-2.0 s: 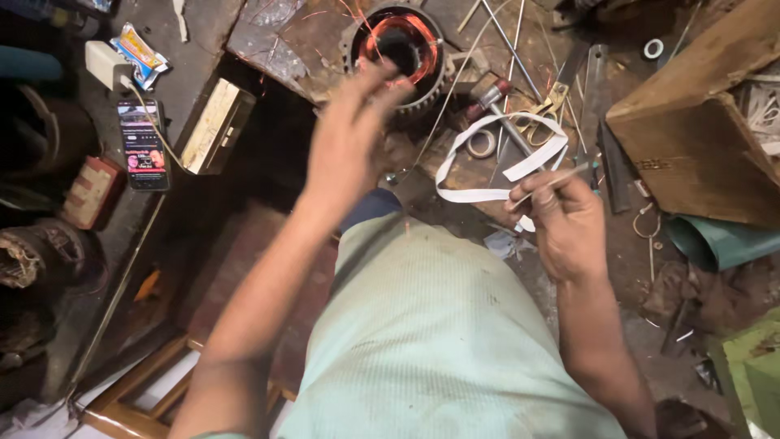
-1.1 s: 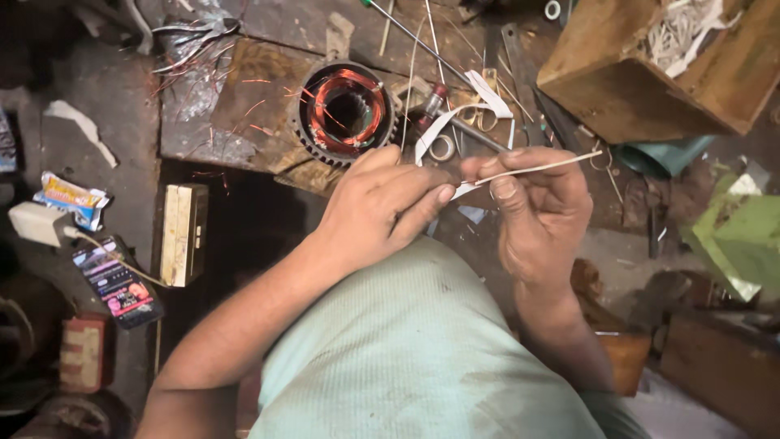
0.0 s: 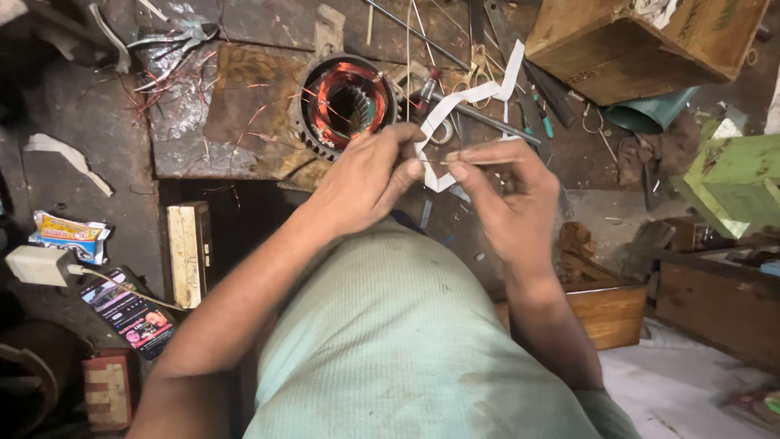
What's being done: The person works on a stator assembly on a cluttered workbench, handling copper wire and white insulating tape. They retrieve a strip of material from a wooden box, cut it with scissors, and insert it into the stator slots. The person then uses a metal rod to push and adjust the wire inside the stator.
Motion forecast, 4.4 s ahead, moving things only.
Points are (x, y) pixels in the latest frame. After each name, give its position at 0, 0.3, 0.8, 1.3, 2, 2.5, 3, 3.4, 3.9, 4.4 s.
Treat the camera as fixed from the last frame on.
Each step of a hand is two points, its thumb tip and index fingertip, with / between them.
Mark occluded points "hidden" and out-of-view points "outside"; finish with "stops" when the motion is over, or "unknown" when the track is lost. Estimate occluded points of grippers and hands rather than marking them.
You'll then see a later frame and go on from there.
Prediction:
short cream insulating sleeve: (481, 161) (434, 157) (380, 226) hidden hidden hidden hidden hidden hidden hidden
short piece of copper wire: (435, 161) hidden hidden hidden hidden hidden (383, 236) hidden hidden hidden
long steel saw blade: (512, 67) (512, 67) (512, 67) hidden hidden (511, 14) (531, 97) (531, 138) stops
looped piece of sleeved wire: (596, 124) (596, 124) (596, 124) (596, 124) (596, 124) (596, 124) (596, 124) (596, 124) (579, 124) (496, 49)
left hand: (419, 168)/(416, 132) (403, 187)/(412, 151) (381, 240)/(384, 230) (340, 162)/(329, 149) (319, 188)/(319, 203) (359, 200)/(356, 217) (362, 209)/(363, 223) (420, 195)/(409, 193) (442, 182)/(425, 169) (436, 181)/(421, 166)
right hand: (454, 167)/(464, 159) (412, 170)/(420, 152) (411, 272)/(406, 260) (427, 260)/(425, 246) (493, 37)/(495, 35) (511, 43)/(507, 20) (537, 137)/(535, 124) (612, 143)/(630, 132) (602, 125)/(606, 120) (514, 63)/(510, 51)

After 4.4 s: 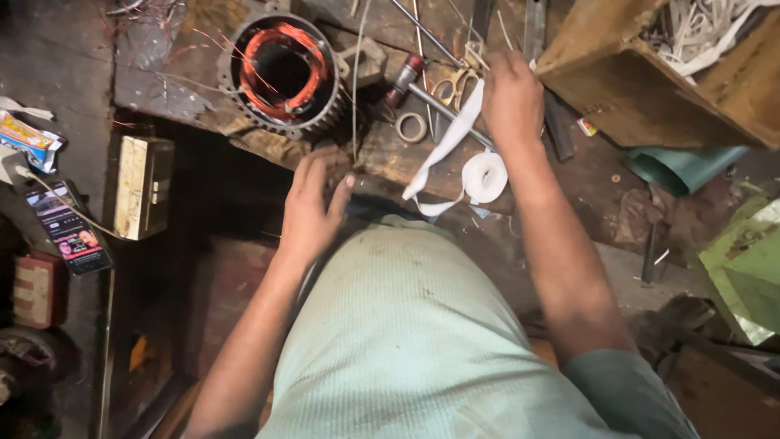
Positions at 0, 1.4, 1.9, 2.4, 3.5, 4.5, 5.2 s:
wooden box: (670, 67) (670, 67) (670, 67) (661, 98) (664, 152) stops
long curved insulating sleeve: (356, 67) hidden outside outside stops
looped piece of sleeved wire: (485, 51) (464, 58) stops
bunch of white cloth strips: (707, 30) (707, 30) (707, 30) (707, 30) (661, 124) (649, 130) (654, 137)
right hand: (492, 69)/(489, 55) outside (471, 93)/(483, 64) (677, 152)/(691, 149) (672, 133)/(674, 134) (663, 135)/(658, 128) (654, 134)/(665, 126)

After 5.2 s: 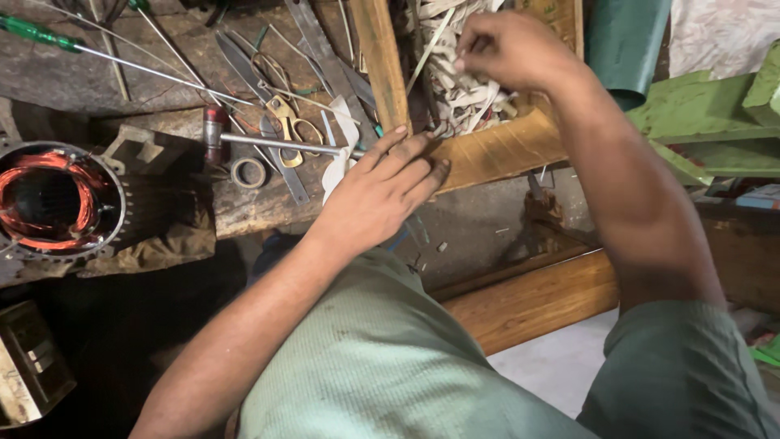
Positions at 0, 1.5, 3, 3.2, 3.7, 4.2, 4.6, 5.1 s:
wooden box: (469, 85) (475, 70) (464, 82) (473, 88) (481, 99) (488, 98) (480, 89) (479, 87)
bunch of white cloth strips: (457, 73) (453, 19) (453, 69) (460, 23) (488, 87) (480, 95) (455, 40) (459, 38)
left hand: (418, 197)/(440, 161) (402, 189)/(432, 157) (403, 203)/(429, 173) (404, 205)/(431, 173) (397, 208)/(423, 178) (411, 208)/(437, 180) (405, 210)/(432, 182) (403, 211)/(430, 182)
right hand: (456, 70)/(463, 58) (484, 77)/(426, 72) (479, 3)/outside (433, 96)/(427, 94) (457, 87)/(461, 79) (465, 45)/(475, 27) (456, 120)/(440, 71) (443, 98)/(450, 47)

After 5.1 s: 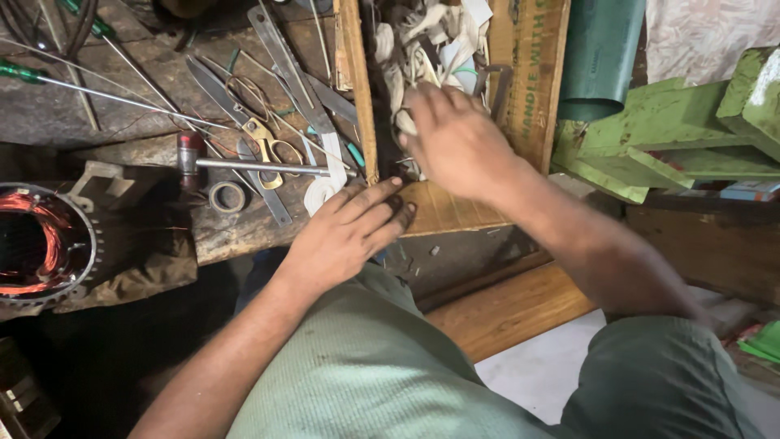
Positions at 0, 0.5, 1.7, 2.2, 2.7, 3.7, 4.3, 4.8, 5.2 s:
wooden box: (451, 110) (449, 111) (457, 99) hidden hidden (501, 53) stops
short piece of copper wire: hidden hidden hidden hidden hidden (182, 362) (136, 362) (100, 369) hidden
bunch of white cloth strips: (429, 61) (424, 79) (435, 84) hidden hidden hidden hidden hidden hidden
left hand: (381, 236)/(406, 206) (379, 235)/(405, 205) (355, 212)/(383, 181) (241, 242)/(241, 233) (184, 292)/(180, 290) (136, 369)/(120, 346) (85, 374)/(72, 356) (60, 369)/(53, 347) (30, 384)/(30, 364)
right hand: (417, 120)/(421, 69) (434, 86)/(430, 79) (434, 216)/(435, 165) unknown

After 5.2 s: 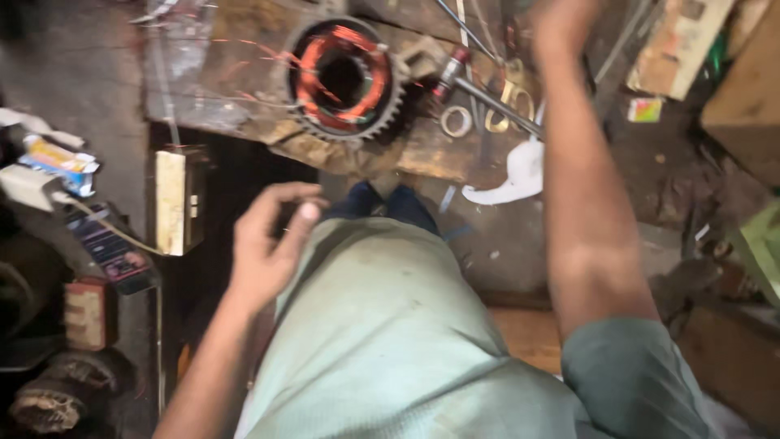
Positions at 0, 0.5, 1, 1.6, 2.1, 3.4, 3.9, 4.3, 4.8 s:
short cream insulating sleeve: hidden (384, 150) (431, 135) (423, 140) (421, 148) (392, 63) (451, 206) (481, 181) (514, 127)
left hand: (312, 208)/(312, 192) (350, 184)/(348, 146) (134, 234)/(106, 225) (101, 244)/(69, 233) (104, 239)/(76, 226) (326, 180)/(323, 160) (386, 203)/(409, 179) (445, 196)/(444, 181) (486, 151)/(491, 153)

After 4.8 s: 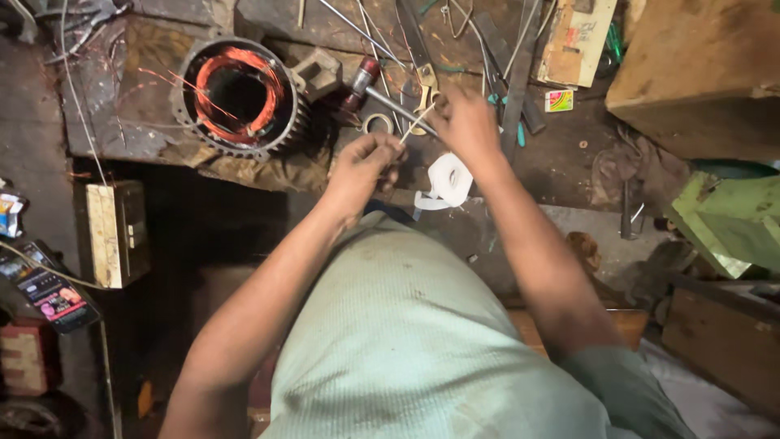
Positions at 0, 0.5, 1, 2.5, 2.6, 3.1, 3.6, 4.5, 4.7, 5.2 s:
brass-handled scissors: (427, 79) (475, 82) (476, 156) hidden (438, 69) (438, 69) (438, 69) (438, 69) (438, 69) (455, 69)
short cream insulating sleeve: (417, 123) (467, 67) (482, 101) hidden (500, 186) (410, 145) (397, 151) (261, 82) (276, 87) hidden
left hand: (394, 150)/(401, 151) (445, 95)/(450, 94) (468, 111)/(458, 101) (252, 66)/(251, 46) (255, 75)/(252, 58) (319, 149)/(312, 133) (321, 147)/(310, 132) (251, 84)/(245, 68) (262, 87)/(249, 74) (378, 151)/(381, 128)
right hand: (429, 110)/(436, 86) (481, 114)/(493, 108) (477, 191)/(477, 201) (348, 104)/(337, 98) (432, 149)/(430, 151) (374, 146)/(396, 127) (355, 142)/(374, 136) (280, 124)/(283, 108) (365, 125)/(375, 97) (434, 88)/(450, 82)

